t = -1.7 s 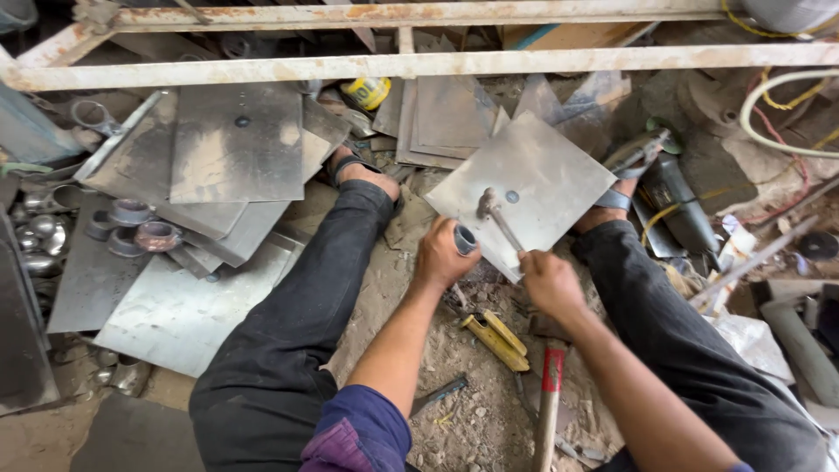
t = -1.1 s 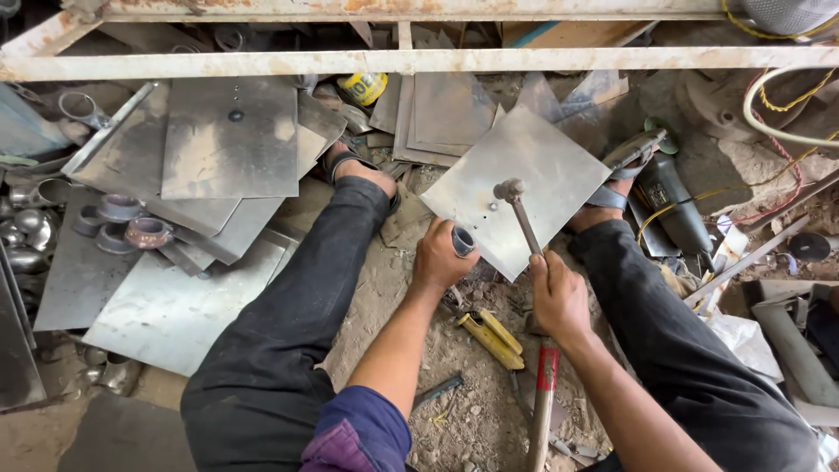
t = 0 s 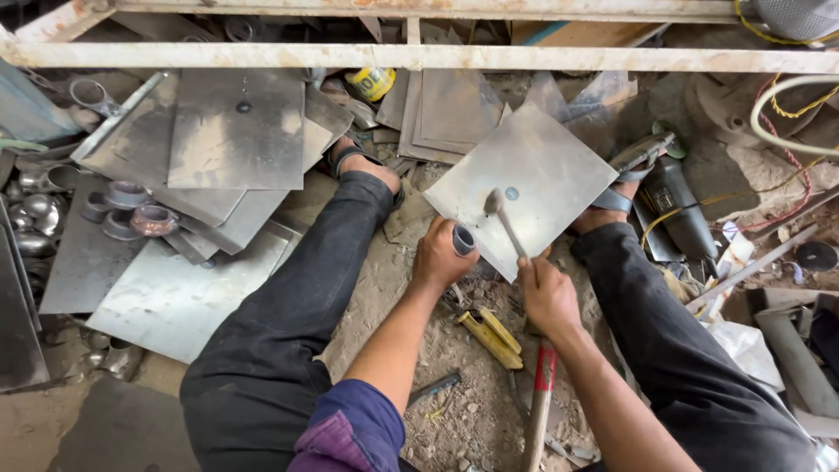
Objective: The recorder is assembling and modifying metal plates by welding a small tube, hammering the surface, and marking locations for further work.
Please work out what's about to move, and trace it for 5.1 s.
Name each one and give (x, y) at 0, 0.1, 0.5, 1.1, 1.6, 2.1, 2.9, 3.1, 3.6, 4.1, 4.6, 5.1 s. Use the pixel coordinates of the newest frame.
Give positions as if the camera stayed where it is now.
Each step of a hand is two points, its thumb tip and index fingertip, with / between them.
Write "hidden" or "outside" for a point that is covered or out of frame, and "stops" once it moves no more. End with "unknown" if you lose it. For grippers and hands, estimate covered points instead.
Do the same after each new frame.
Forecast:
square steel plate with short tube: (520, 190) (517, 194) (518, 191) (520, 198) (518, 198) (520, 210) (526, 198) stops
small metal-handled hammer: (510, 233) (519, 229) (517, 218) (503, 262) (487, 406) (460, 434) stops
flat steel chisel: (434, 388) (434, 388) (434, 388) (434, 388) (434, 388) (426, 401) (439, 394) (471, 378) (498, 239) (502, 250) (502, 253) (506, 225)
right hand: (522, 266)/(525, 284) (521, 262)/(524, 280) (520, 253)/(523, 270) (521, 282)/(531, 302) (522, 408)/(538, 399) (451, 404)/(446, 397) (460, 389)/(458, 389) (483, 361)/(479, 362) (516, 256)/(513, 241) (511, 262)/(512, 250) (514, 265)/(515, 252) (519, 235)/(516, 222)

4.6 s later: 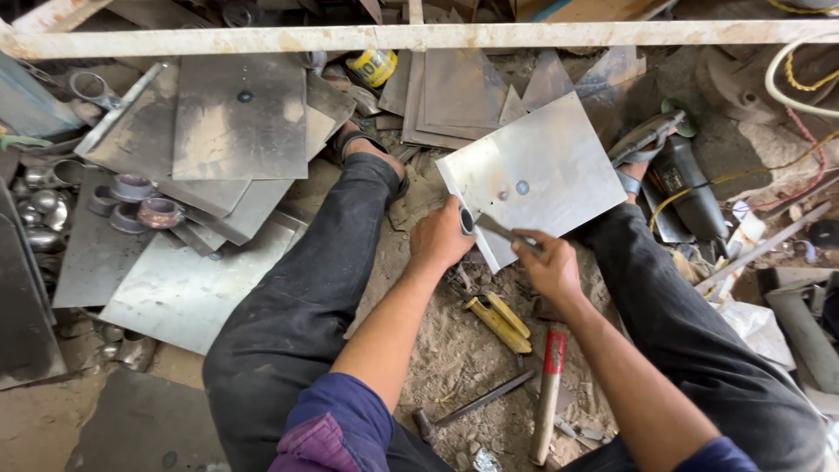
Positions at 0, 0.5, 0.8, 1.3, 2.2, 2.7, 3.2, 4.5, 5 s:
flat steel chisel: (507, 233) (510, 205) (509, 202) (513, 206) (505, 199) (495, 185) (496, 184) (490, 188) (497, 193)
right hand: (519, 247)/(520, 234) (524, 216)/(520, 203) (526, 215)/(526, 199) (525, 217)/(524, 204) (509, 196)/(526, 178) (497, 187)/(505, 168) (501, 184)/(510, 163) (496, 177)/(501, 155) (502, 183)/(509, 159)

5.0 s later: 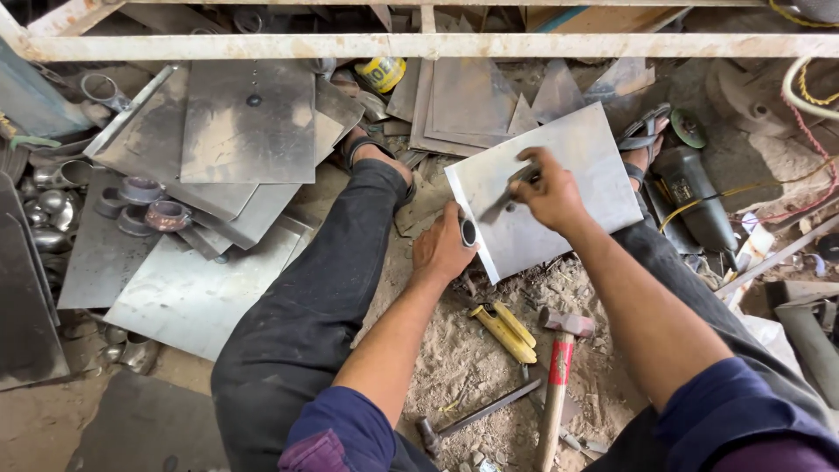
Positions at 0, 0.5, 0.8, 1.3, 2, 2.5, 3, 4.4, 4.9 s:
flat steel chisel: (506, 198) (528, 195) (534, 204) (531, 220) (526, 224) (525, 210) (533, 210) (524, 205) (536, 216)
left hand: (477, 245)/(458, 210) (477, 246)/(461, 212) (477, 246)/(460, 213) (481, 253)/(455, 200) (487, 246)/(461, 228) (489, 246)/(466, 232) stops
right hand: (510, 188)/(518, 164) (532, 189)/(544, 166) (538, 200)/(556, 186) (537, 217)/(557, 206) (541, 218)/(559, 214) (535, 205)/(554, 201) (542, 203)/(560, 196) (529, 197)/(542, 182) (547, 213)/(562, 209)

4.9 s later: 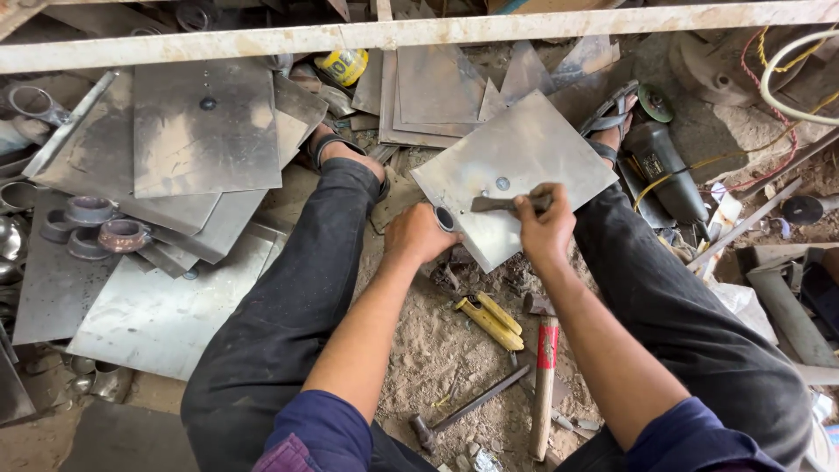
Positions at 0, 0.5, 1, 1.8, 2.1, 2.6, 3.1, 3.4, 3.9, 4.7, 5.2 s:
square steel plate with short tube: (513, 180) (516, 179) (513, 175) (513, 178) (511, 173) (505, 177) (503, 175) (504, 172) (502, 174) (496, 168) (497, 170)
flat steel chisel: (506, 203) (502, 217) (503, 213) (514, 316) (474, 381) (460, 381) stops
left hand: (463, 240)/(442, 223) (468, 249)/(440, 229) (458, 245)/(440, 228) (458, 242)/(447, 229) (456, 242)/(441, 231) (451, 245)/(441, 237) (449, 245)/(441, 236) (449, 245)/(439, 234) (446, 244)/(437, 235) stops
right hand: (516, 200)/(530, 195) (517, 213)/(529, 210) (519, 211)/(530, 206) (518, 290)/(517, 280) (459, 355)/(451, 341) (517, 290)/(510, 287) (514, 298)/(506, 294) (513, 296)/(507, 294) (529, 273)/(522, 275) (456, 200)/(459, 208) (466, 209)/(460, 206)

